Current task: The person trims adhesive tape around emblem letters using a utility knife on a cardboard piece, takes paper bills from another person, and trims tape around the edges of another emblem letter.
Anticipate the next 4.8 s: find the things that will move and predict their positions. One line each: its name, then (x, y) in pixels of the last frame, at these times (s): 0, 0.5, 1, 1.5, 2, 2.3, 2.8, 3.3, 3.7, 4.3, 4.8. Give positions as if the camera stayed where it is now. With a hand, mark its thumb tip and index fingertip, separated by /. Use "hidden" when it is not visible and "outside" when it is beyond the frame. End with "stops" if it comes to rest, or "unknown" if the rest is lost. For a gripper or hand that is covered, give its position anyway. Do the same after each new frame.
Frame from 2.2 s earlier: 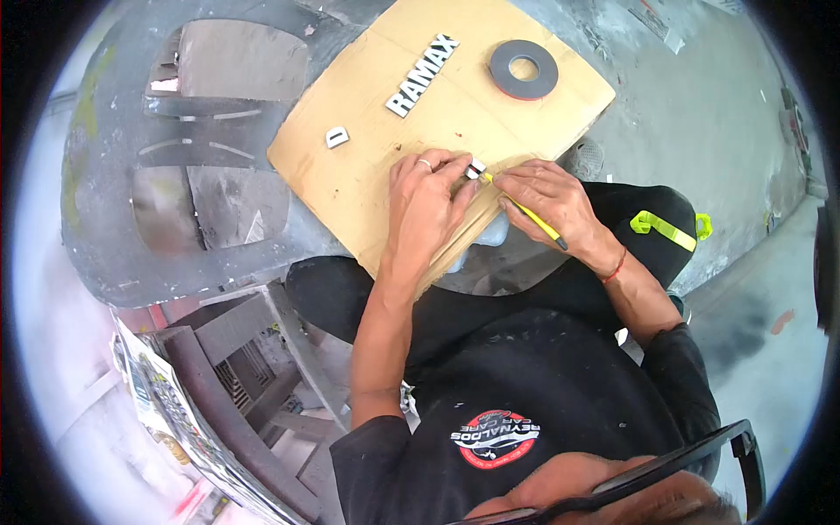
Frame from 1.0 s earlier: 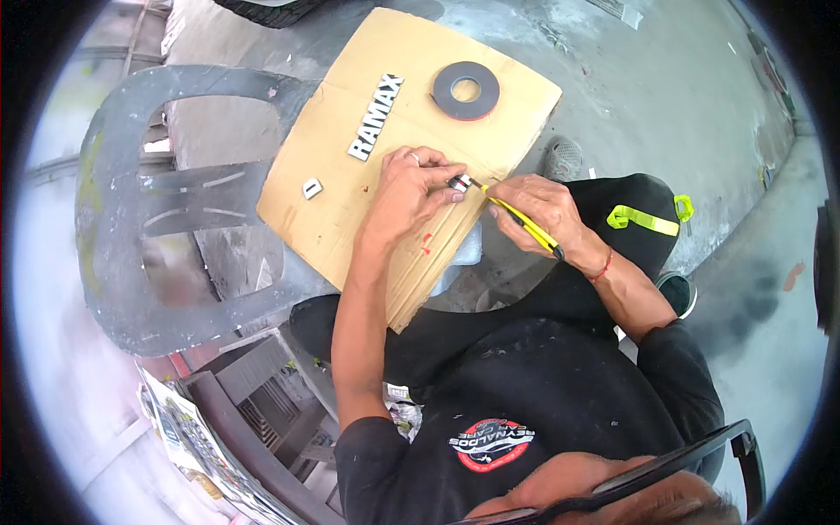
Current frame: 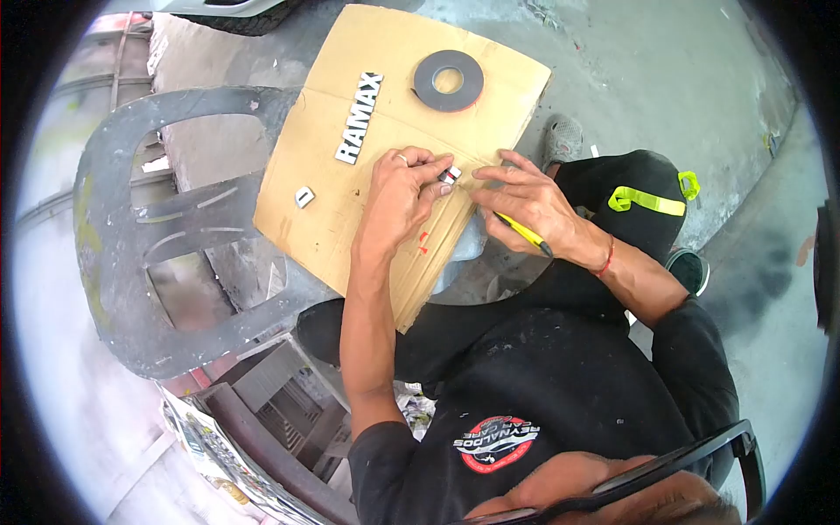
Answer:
yellow utility knife: (514, 226) (502, 215) (521, 222) (498, 138) (481, 184) (482, 201) (519, 119) (487, 159) (496, 163) (479, 207) (510, 174)
chrome letter U with red tape backing: (449, 176) (449, 175) (449, 175) (430, 196) (446, 192) (452, 204) (421, 220) (424, 207) (422, 214) (437, 204) (396, 207)
left hand: (445, 190)/(450, 160) (443, 191)/(449, 164) (445, 191)/(447, 162) (416, 183)/(440, 198) (448, 196)/(458, 195) (454, 210)/(452, 204) (411, 222)/(427, 209) (421, 211)/(414, 183) (407, 207)/(405, 198) (428, 211)/(421, 191) (377, 211)/(385, 199)
right hand: (494, 216)/(479, 197) (482, 205)/(466, 186) (502, 212)/(488, 192) (461, 165)/(454, 155) (467, 198)/(454, 180) (477, 213)/(466, 197) (494, 128)/(499, 128) (466, 158)/(475, 155) (467, 174)/(460, 166) (447, 229)/(434, 206) (478, 166)/(464, 180)

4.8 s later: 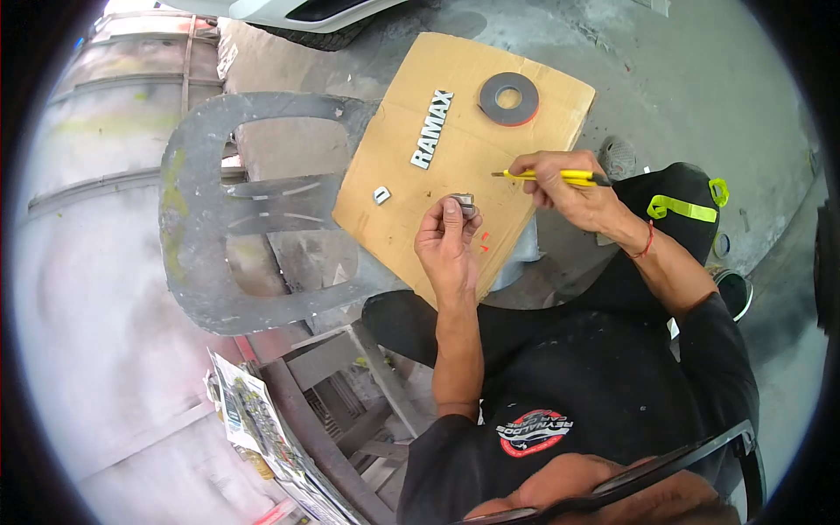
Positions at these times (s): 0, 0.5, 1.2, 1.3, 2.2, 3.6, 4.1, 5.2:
yellow utility knife: (555, 176) (553, 194) (560, 227) (556, 236) (546, 239) (550, 242) (550, 240) (548, 232)
chrome letter U with red tape backing: (462, 203) (457, 213) (480, 224) (480, 220) (477, 217) (480, 221) (477, 220) (472, 218)
left hand: (446, 205)/(453, 197) (450, 218)/(445, 200) (469, 230)/(468, 215) (472, 228)/(472, 204) (464, 225)/(470, 199) (470, 228)/(473, 205) (467, 226)/(473, 203) (460, 220)/(468, 202)
right hand: (528, 167)/(519, 182) (524, 199)/(517, 177) (526, 235)/(502, 219) (526, 233)/(502, 219) (517, 235)/(493, 217) (524, 238)/(496, 222) (522, 234)/(496, 222) (521, 232)/(495, 221)

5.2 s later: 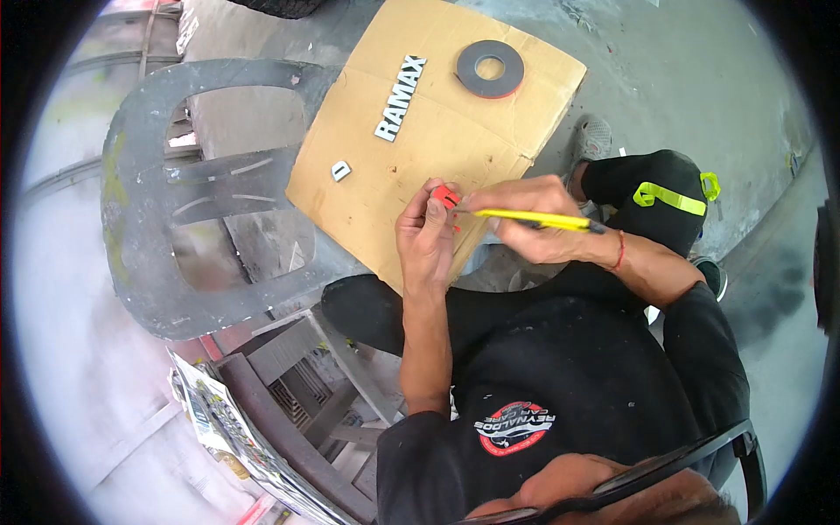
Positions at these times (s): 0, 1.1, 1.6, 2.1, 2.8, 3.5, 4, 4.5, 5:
yellow utility knife: (534, 218) (534, 213) (507, 239) (513, 242) (514, 251) (517, 254) (507, 251) (505, 247) (505, 243)
chrome letter U with red tape backing: (445, 198) (462, 193) stops
left hand: (432, 200)/(441, 180) (456, 206)/(453, 186) (456, 215)/(455, 196) stops
right hand: (503, 216)/(475, 204) (516, 216)/(506, 191) (491, 232)/(489, 212) (500, 235)/(492, 215) (502, 244)/(493, 222) (506, 245)/(497, 221) (494, 244)/(486, 222) (493, 238)/(484, 216) (492, 234)/(482, 213)

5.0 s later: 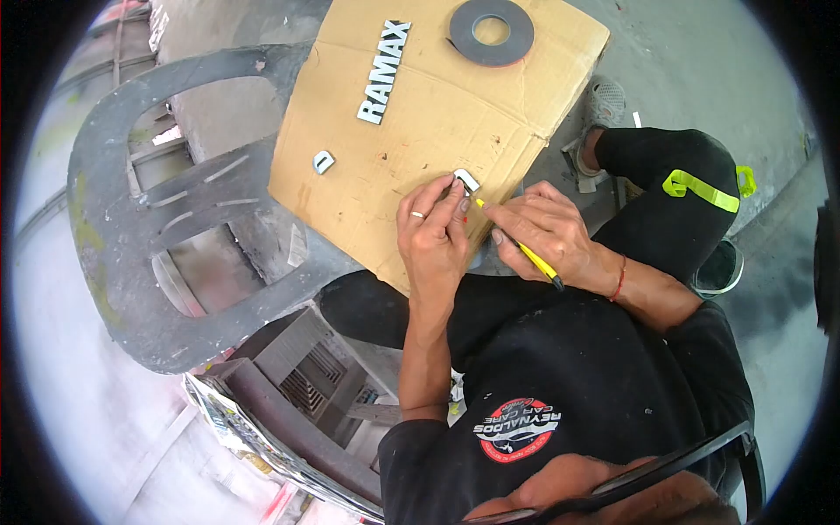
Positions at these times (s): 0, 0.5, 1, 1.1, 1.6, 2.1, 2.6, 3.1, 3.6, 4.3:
yellow utility knife: (518, 244) (520, 241) (528, 247) (527, 248) (533, 245) (535, 234) (521, 233) (521, 230) (525, 233) (525, 244)
chrome letter U with red tape backing: (465, 182) (464, 182) (463, 181) (463, 180) (462, 181) (460, 181) (459, 180) (459, 179) (457, 178) (447, 176)
left hand: (457, 204)/(459, 184) (457, 204)/(458, 184) (458, 203)/(459, 183) (458, 202)/(458, 182) (458, 203)/(457, 182) (458, 200)/(452, 183) (458, 200)/(452, 183) (458, 202)/(455, 184) (456, 199)/(453, 183) (449, 195)/(442, 178)
right hand: (503, 231)/(491, 211) (505, 229)/(494, 207) (511, 234)/(499, 213) (510, 234)/(496, 212) (517, 235)/(502, 215) (508, 221)/(502, 206) (495, 214)/(486, 204) (496, 211)/(485, 200) (502, 213)/(487, 206) (505, 220)/(490, 212)

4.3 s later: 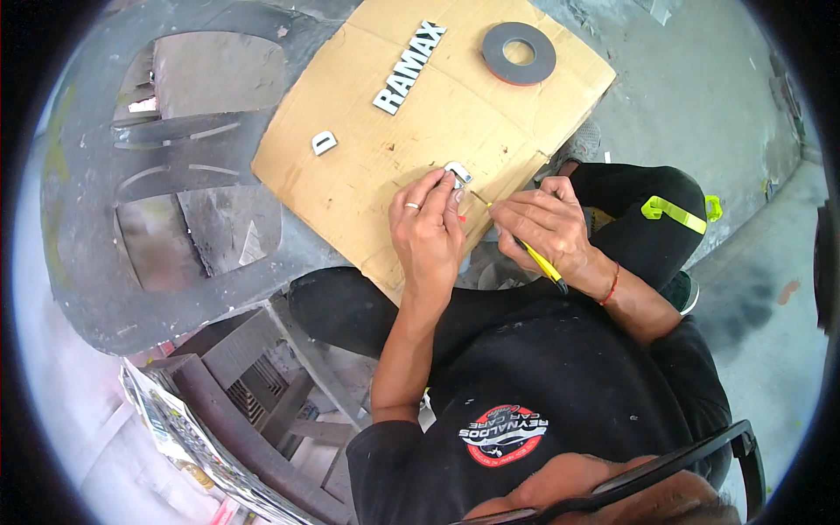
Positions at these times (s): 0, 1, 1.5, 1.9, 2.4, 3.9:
yellow utility knife: (526, 247) (575, 282) (510, 237) (535, 235) (537, 249) (538, 264)
chrome letter U with red tape backing: (457, 175) (444, 178) (444, 185) (464, 191) (479, 188) (481, 190)
left hand: (453, 195)/(449, 177) (500, 282)/(508, 277) (433, 199)/(447, 163) (453, 194)/(470, 171) (467, 192)/(488, 167) (458, 195)/(485, 176)
right hand: (507, 224)/(498, 212) (540, 289)/(526, 276) (489, 220)/(482, 207) (512, 216)/(504, 200) (513, 223)/(500, 210) (517, 232)/(506, 218)

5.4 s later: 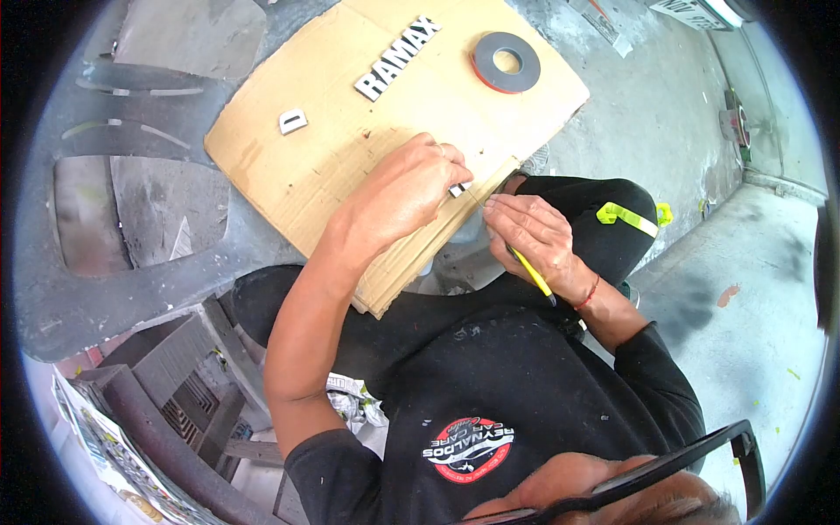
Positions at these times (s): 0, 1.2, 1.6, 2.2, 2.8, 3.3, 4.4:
yellow utility knife: (522, 260) (575, 214) (513, 233) (523, 238) (517, 238) (540, 224) (550, 163)
chrome letter U with red tape backing: (458, 186) (445, 177) (448, 171) (450, 174) (450, 174) (450, 174) (432, 142)
left hand: (436, 193)/(463, 176) (429, 182)/(456, 157) (428, 180)/(455, 139) (433, 174)/(453, 160) (432, 177)/(452, 163) (430, 181)/(453, 163) (423, 141)/(430, 129)
right hand: (495, 229)/(487, 213) (548, 193)/(543, 179) (481, 209)/(479, 191) (494, 222)/(486, 195) (492, 221)/(479, 194) (507, 208)/(501, 190) (507, 146)/(502, 122)

